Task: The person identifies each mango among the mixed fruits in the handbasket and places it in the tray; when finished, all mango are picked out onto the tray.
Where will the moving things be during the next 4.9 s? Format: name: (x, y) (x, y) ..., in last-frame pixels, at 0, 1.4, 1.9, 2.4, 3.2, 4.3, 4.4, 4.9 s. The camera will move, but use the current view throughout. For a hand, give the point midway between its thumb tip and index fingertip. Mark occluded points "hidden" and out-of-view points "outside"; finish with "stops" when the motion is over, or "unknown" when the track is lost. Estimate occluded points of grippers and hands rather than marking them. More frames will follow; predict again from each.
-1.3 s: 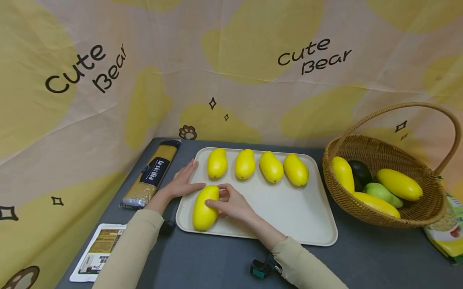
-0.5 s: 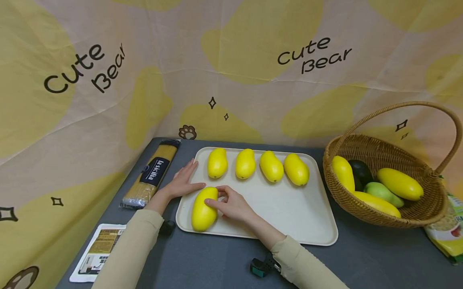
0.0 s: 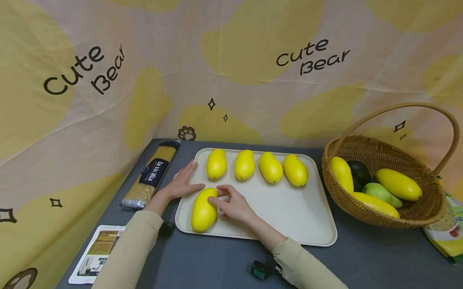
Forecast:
yellow mango: (399, 185) (399, 185) (394, 179) (390, 174) (365, 169) (261, 201) (258, 203) (249, 207)

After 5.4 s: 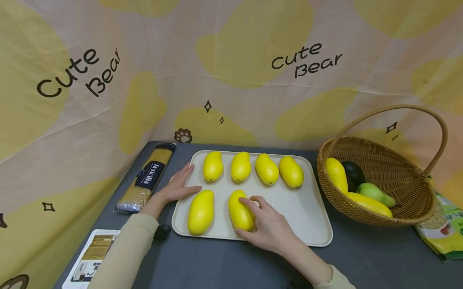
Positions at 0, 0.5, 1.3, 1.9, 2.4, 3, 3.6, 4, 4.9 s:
yellow mango: (336, 176) (336, 176) (336, 176) (336, 176) (336, 176) (337, 176) (342, 170) (353, 168) (289, 199)
right hand: (235, 215) (237, 218) (238, 218) (272, 205) (336, 160) (333, 173) (344, 168) (359, 161) (290, 202)

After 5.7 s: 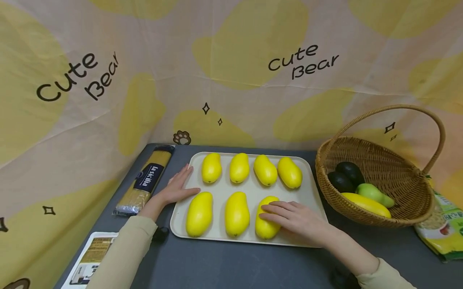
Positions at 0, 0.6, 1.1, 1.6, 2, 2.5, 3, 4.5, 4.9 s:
right hand: (266, 221) (269, 231) (266, 220) (266, 221) (266, 221) (285, 215) (340, 196) (358, 204) (360, 197)

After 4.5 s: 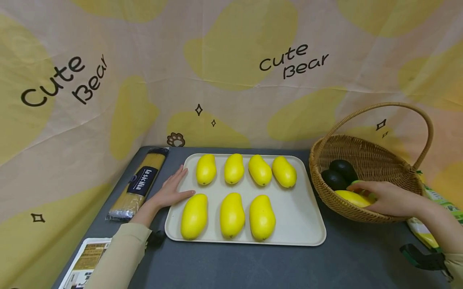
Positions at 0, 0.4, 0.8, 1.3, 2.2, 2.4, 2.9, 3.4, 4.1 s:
yellow mango: (357, 201) (355, 195) (356, 182) (332, 179) (294, 217) (293, 221) stops
right hand: (352, 201) (353, 194) (355, 176) (335, 174) (295, 218) (296, 218) (294, 218) (297, 218) (288, 215)

